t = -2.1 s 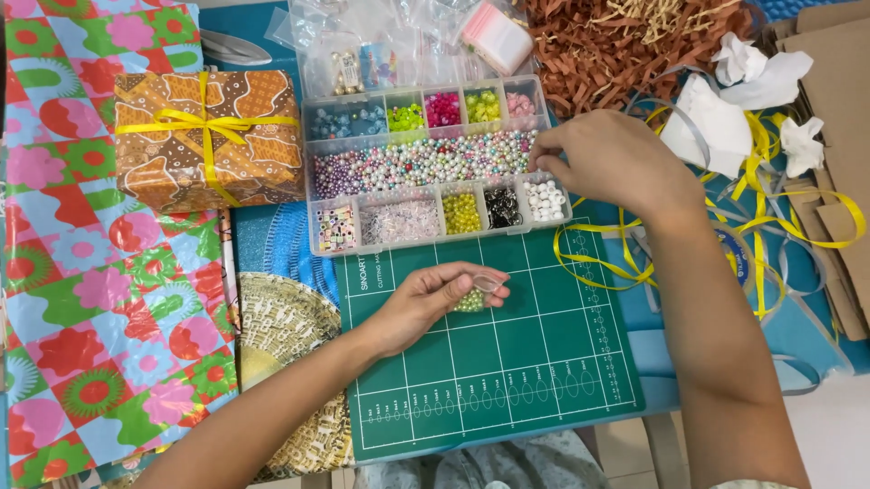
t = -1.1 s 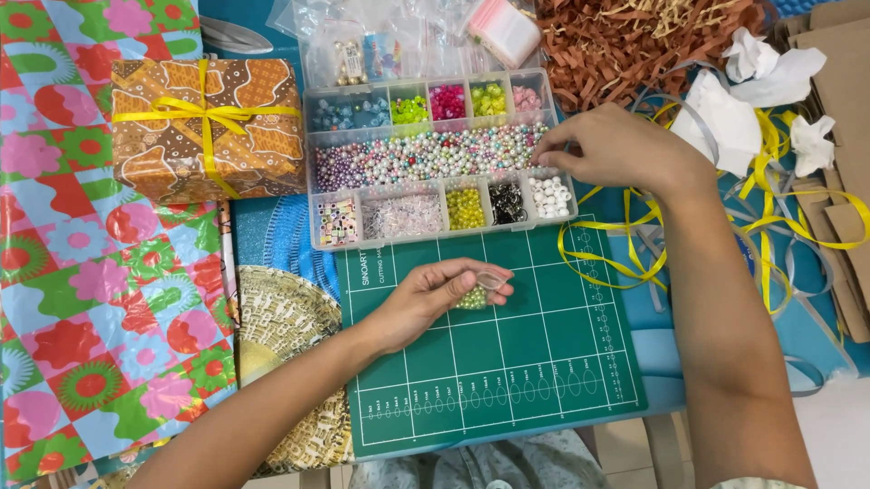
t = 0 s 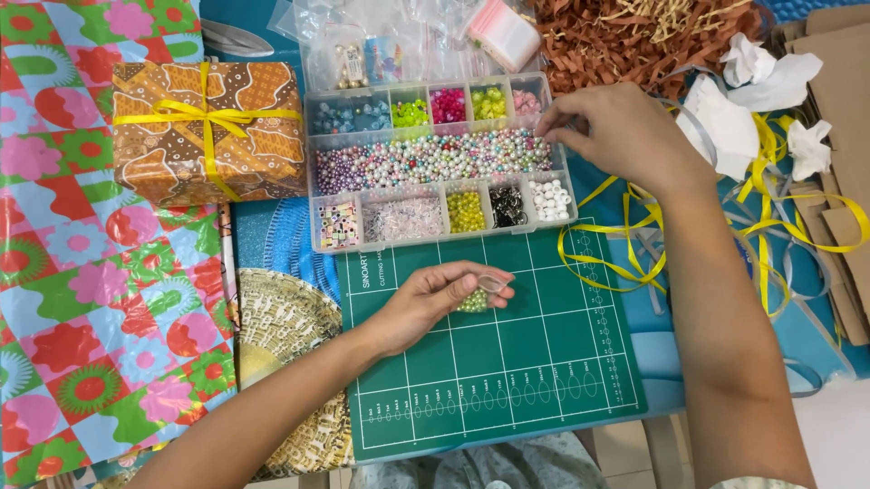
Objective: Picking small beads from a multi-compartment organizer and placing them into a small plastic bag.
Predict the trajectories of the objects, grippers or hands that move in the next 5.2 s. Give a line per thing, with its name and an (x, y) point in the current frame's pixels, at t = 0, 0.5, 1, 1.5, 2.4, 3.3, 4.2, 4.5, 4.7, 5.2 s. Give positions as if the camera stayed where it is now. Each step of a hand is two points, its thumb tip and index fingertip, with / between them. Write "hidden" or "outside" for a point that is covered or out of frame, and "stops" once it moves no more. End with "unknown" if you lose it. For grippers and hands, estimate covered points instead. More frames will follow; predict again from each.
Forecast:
left hand: (476, 282)/(508, 278) (473, 273)/(505, 272) (474, 273)/(507, 272) (474, 273)/(506, 272) (476, 281)/(505, 274) (474, 281)/(503, 281) (477, 280)/(508, 274) (476, 272)/(507, 269) (474, 271)/(506, 268) (468, 264)/(500, 258)
right hand: (549, 136)/(542, 134) (538, 156)/(535, 151) (536, 166)/(528, 149) (523, 163)/(525, 155) (516, 255)/(502, 253) (503, 270)/(467, 259) (536, 157)/(524, 147) (536, 164)/(528, 153) (532, 158)/(525, 148) (501, 202)/(500, 201)

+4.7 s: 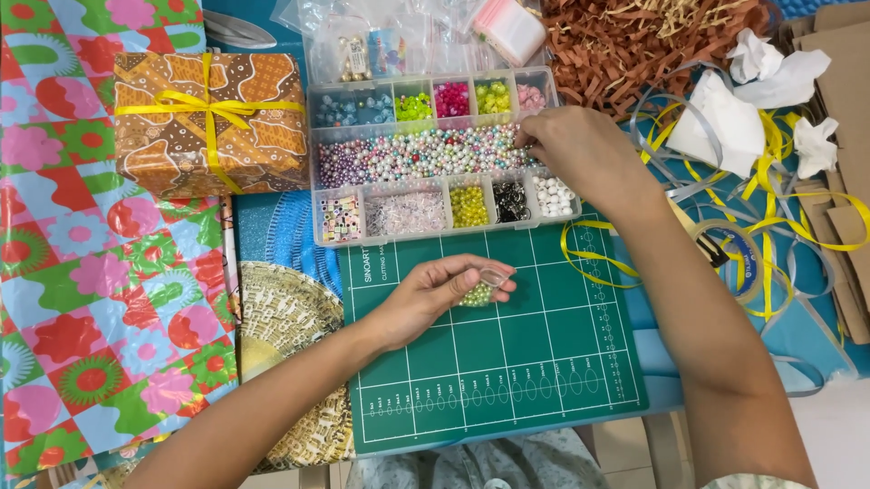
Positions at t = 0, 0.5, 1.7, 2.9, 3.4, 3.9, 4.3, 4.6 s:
right hand: (536, 155)/(529, 144) (505, 198)/(504, 197) (504, 246)/(479, 227) (506, 163)/(503, 157) (511, 154)/(505, 154) (477, 151)/(465, 155) (466, 155)/(463, 157) (471, 162)/(468, 161)

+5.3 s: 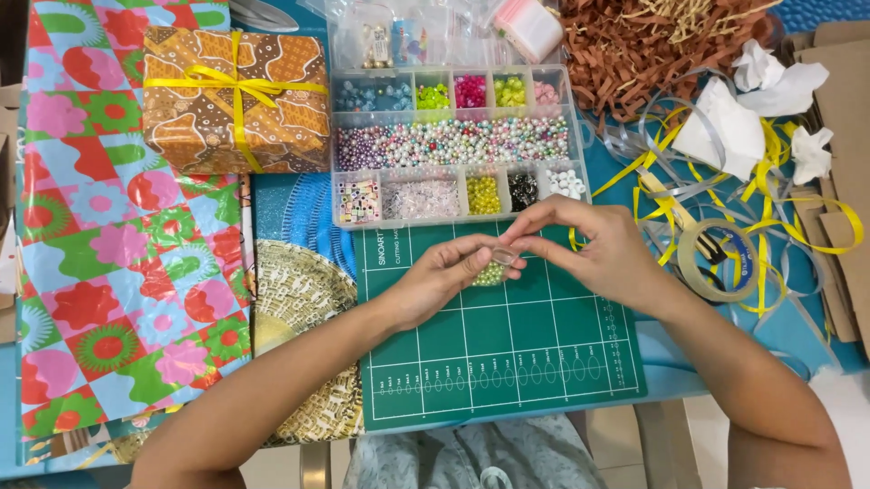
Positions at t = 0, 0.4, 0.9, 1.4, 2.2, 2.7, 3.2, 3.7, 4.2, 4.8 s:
right hand: (514, 244)/(506, 234) (597, 131)/(595, 120) (554, 116)/(548, 115) (567, 122)/(552, 127) (555, 142)/(558, 135) (552, 141)/(546, 127) (560, 147)/(562, 120) (519, 250)/(518, 229) (519, 254)/(517, 236) (553, 131)/(553, 130)

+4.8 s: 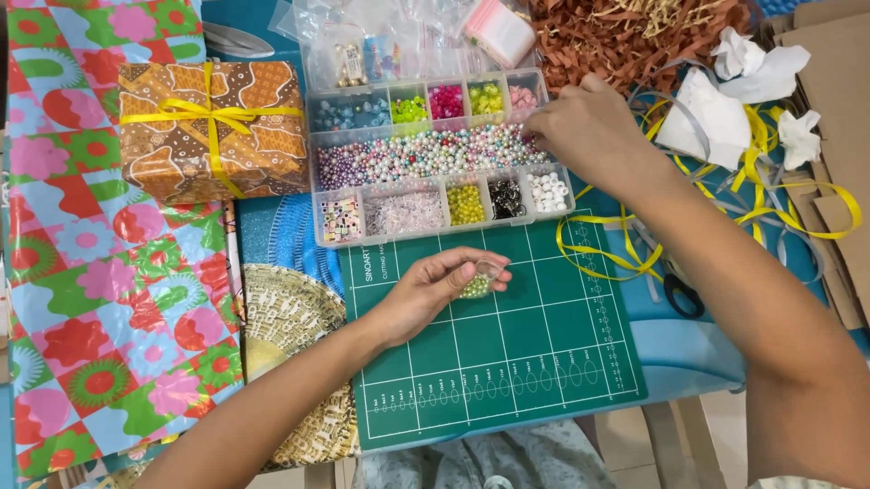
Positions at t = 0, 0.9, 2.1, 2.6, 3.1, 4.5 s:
right hand: (534, 138)/(534, 137) (535, 176)/(535, 170) (505, 268)/(499, 251) (509, 268)/(514, 241) (510, 253)/(499, 246) (459, 147)/(454, 143)

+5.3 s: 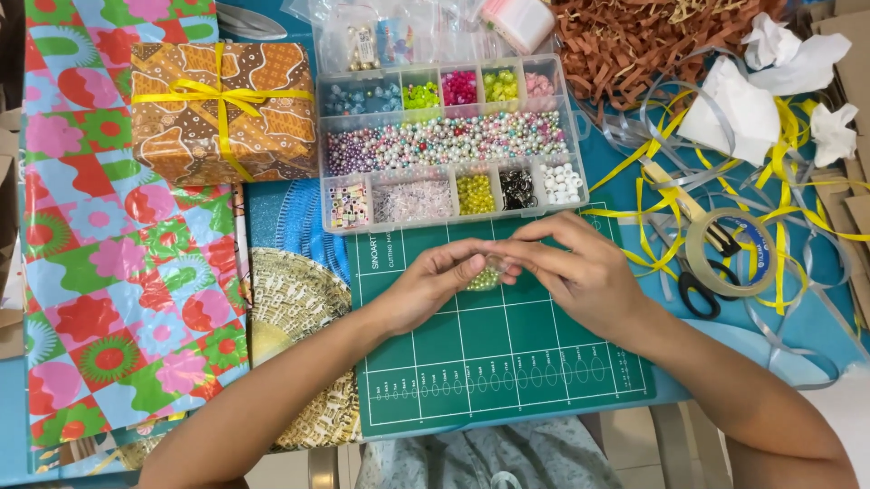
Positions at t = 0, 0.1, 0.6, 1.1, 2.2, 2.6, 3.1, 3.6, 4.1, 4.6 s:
right hand: (515, 251)/(497, 244) (514, 250)/(493, 243) (512, 253)/(498, 233) (511, 255)/(497, 230) (458, 138)/(449, 144) (468, 142)/(448, 135) (460, 141)/(461, 135) (435, 130)/(436, 129) (438, 131)/(436, 138) (438, 125)/(433, 126)

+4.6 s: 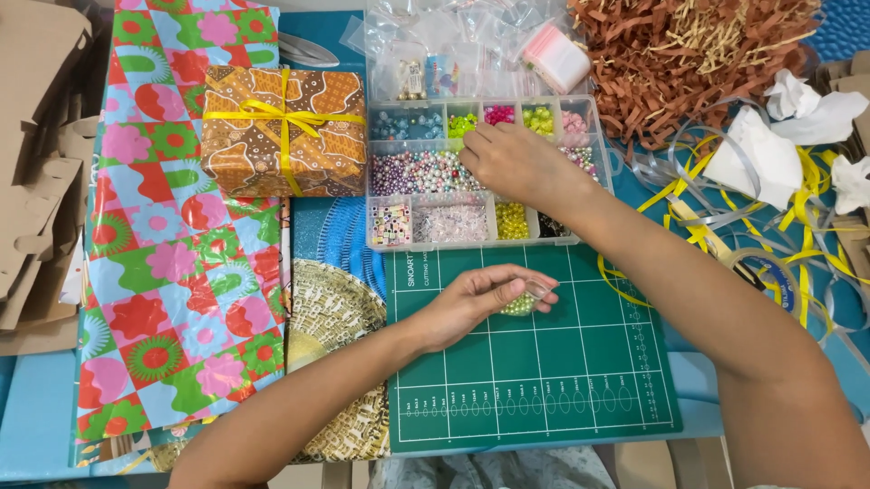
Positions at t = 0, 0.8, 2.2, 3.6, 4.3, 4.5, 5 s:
right hand: (480, 153)/(475, 154) (563, 242)/(554, 236) (574, 163)/(562, 152) (553, 166)/(552, 158) (565, 154)/(560, 146) (561, 156)/(558, 151) (576, 145)/(580, 139)

